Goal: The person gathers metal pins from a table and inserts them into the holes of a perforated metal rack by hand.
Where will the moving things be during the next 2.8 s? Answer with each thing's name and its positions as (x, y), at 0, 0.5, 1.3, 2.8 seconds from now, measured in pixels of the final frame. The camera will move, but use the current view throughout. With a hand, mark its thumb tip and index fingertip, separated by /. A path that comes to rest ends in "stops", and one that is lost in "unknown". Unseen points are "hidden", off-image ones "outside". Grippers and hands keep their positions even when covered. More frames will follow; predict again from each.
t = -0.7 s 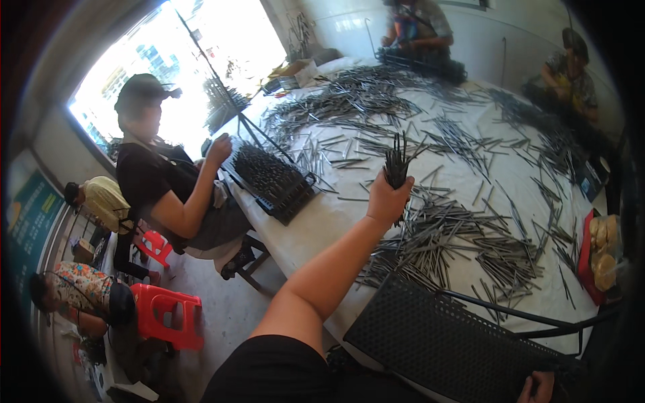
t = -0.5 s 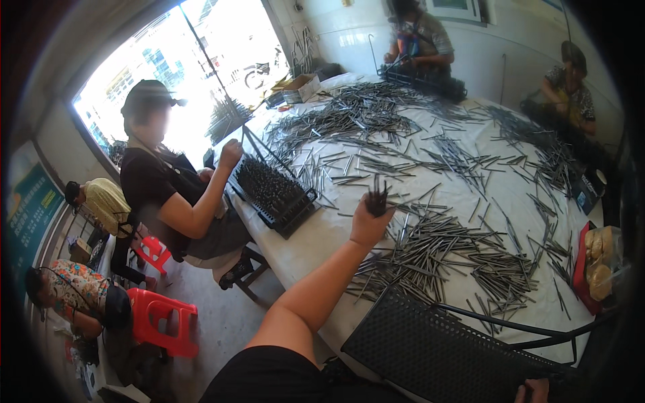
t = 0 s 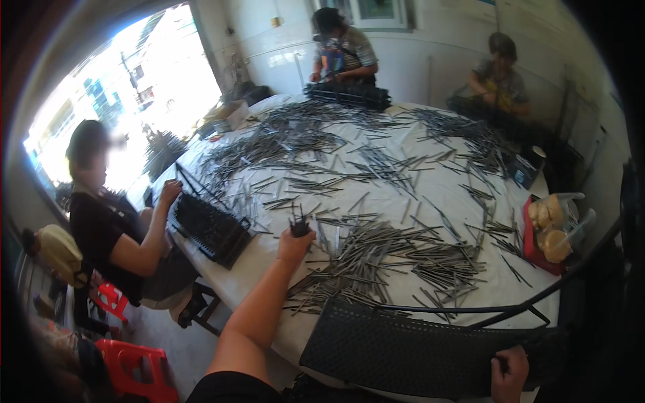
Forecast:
bundle of metal pins: (299, 229) (303, 243) outside outside
left hand: (305, 232)/(302, 230) (321, 241)/(319, 248) outside outside
right hand: (494, 356)/(497, 352) (489, 363)/(494, 359) (483, 384)/(470, 385) outside/(406, 389)

